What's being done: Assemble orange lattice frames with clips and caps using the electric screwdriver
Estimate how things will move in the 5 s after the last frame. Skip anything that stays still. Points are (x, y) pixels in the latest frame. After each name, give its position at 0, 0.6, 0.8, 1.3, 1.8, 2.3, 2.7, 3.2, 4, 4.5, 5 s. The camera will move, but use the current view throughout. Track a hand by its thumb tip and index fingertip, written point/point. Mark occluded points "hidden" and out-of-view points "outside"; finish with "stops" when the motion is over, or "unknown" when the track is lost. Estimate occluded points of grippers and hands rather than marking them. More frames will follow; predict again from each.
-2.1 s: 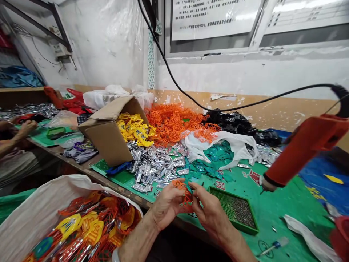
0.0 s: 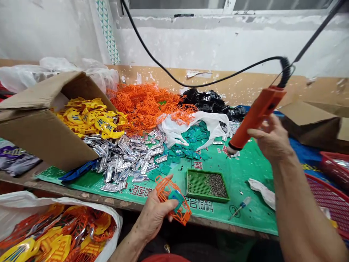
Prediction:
orange electric screwdriver: (245, 130) (227, 138) (222, 142) (219, 144) (220, 144) (221, 144) (221, 144) (220, 145) (250, 140) (240, 160) (238, 158)
left hand: (179, 199)/(171, 176) (181, 198)/(174, 180) (179, 198)/(173, 180) (180, 198)/(173, 180) (180, 199)/(173, 181) (180, 196)/(173, 181) (181, 197)/(174, 181) (181, 197)/(174, 181) (183, 197)/(180, 195) stops

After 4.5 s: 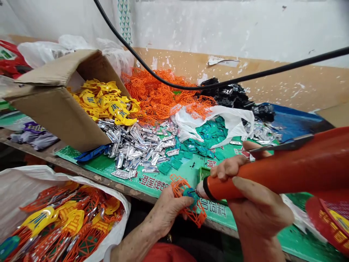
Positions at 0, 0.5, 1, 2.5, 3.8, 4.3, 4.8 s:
orange lattice frame: (188, 199) (189, 199) (189, 200) (187, 186) stops
teal plastic cap: (190, 196) (190, 196) (189, 196) (189, 184) stops
orange electric screwdriver: (281, 170) (278, 167) (272, 166) (250, 148) (288, 154) stops
left hand: (198, 198)/(192, 194) (198, 198)/(193, 194) (199, 200)/(193, 195) (195, 185)/(191, 178) (190, 181)/(188, 175) (192, 184)/(192, 180) (193, 184)/(191, 180)
right hand: (232, 177)/(249, 156) (223, 176)/(238, 152) (205, 179)/(212, 155) (219, 151)/(222, 150) (232, 162)/(247, 138) stops

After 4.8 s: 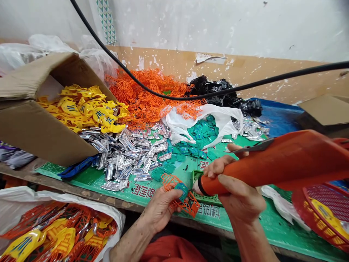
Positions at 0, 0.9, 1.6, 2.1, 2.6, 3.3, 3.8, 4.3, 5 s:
orange lattice frame: (181, 195) (180, 196) (180, 195) (180, 195) (180, 195) (180, 195) (178, 194) (173, 192) (167, 189)
teal plastic cap: (182, 191) (181, 191) (182, 190) (182, 190) (182, 190) (182, 190) (180, 190) (177, 189) (172, 188)
orange electric screwdriver: (273, 165) (263, 152) (243, 154) (241, 155) (275, 153) (263, 169) (257, 172) (250, 173) (283, 138)
left hand: (185, 191)/(184, 186) (185, 190)/(181, 185) (186, 189)/(182, 186) (184, 188)/(182, 185) (182, 186)/(181, 187) stops
right hand: (219, 174)/(233, 148) (226, 155)/(235, 148) (214, 158)/(218, 155) (211, 159)/(217, 155) (229, 162)/(239, 144) (216, 180)/(227, 155) (209, 183)/(219, 157) (201, 183)/(212, 156) (257, 141)/(271, 136)

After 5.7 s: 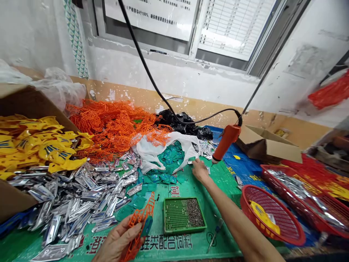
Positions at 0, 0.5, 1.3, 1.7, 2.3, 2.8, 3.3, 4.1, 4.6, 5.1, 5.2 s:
orange lattice frame: (139, 227) (143, 228) (137, 221) (150, 214) (165, 230) (163, 229) (163, 229) (164, 229) (163, 236) (166, 234) (165, 234)
teal plastic cap: (147, 226) (150, 225) (150, 218) (150, 214) (159, 227) (158, 227) (159, 227) (162, 228) (162, 237) hidden hidden
silver clip: (191, 162) (181, 176) (142, 228) (154, 230) (168, 257) (166, 253) (167, 254) (169, 250) (171, 251) (173, 251) (173, 255)
left hand: (143, 223)/(142, 214) (141, 217)/(146, 216) (130, 215)/(148, 219) (152, 238)/(160, 227) (153, 255)/(168, 245) (153, 252)/(164, 244) (154, 253)/(164, 245) (158, 256)/(170, 242) outside/(171, 253) (161, 259)/(172, 250) (161, 261)/(171, 252)

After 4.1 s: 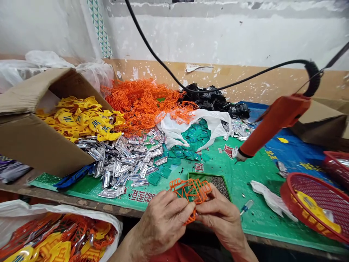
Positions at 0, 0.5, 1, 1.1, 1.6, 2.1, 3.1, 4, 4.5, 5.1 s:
orange lattice frame: (190, 195) (189, 201) (192, 199) (191, 199) (194, 201) (189, 201) (189, 202) (193, 206) stops
teal plastic cap: (188, 194) (188, 201) hidden hidden hidden (189, 198) (190, 201) (194, 206) stops
silver clip: (195, 213) (197, 213) (199, 214) (198, 217) (194, 216) (190, 214) (192, 217) (199, 226) (198, 224) (200, 228)
left hand: (185, 214)/(196, 206) (186, 221)/(197, 215) (187, 217)/(198, 213) (187, 218)/(197, 215) (194, 219)/(194, 218) (177, 211)/(183, 217) (181, 215)/(187, 222) (186, 224)/(198, 226) (188, 224)/(197, 230) (185, 227)/(198, 231)
right hand: (199, 219)/(199, 214) (197, 225)/(199, 218) (204, 211)/(197, 207) (205, 211)/(197, 207) (201, 218)/(196, 218) (204, 218)/(198, 217) (204, 221)/(199, 219) (201, 224)/(202, 226) (197, 224)/(199, 225) (200, 228)/(200, 220)

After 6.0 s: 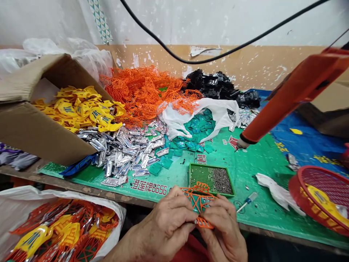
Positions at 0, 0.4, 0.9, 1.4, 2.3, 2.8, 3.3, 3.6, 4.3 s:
orange lattice frame: (198, 202) (193, 199) (191, 202) (169, 193) (172, 193) stops
orange electric screwdriver: (289, 97) (289, 97) (289, 97) (289, 97) (236, 139) (233, 142) (231, 142) (229, 142) (250, 135)
silver clip: (203, 223) (195, 219) (193, 221) (172, 183) (177, 184) stops
left hand: (194, 220)/(204, 227) (185, 214)/(192, 219) (184, 221)/(189, 231) (177, 185)/(181, 191) (180, 190)/(184, 189) (180, 187)/(186, 188) (181, 187)/(185, 190) (181, 188)/(185, 186) (182, 188)/(184, 186)
right hand: (205, 222)/(204, 222) (204, 215)/(202, 213) (196, 219)/(195, 221) (288, 137)/outside (204, 149)/(209, 145) (204, 150)/(208, 148) (200, 151)/(204, 152) (198, 152)/(203, 152) (205, 155)/(213, 130)

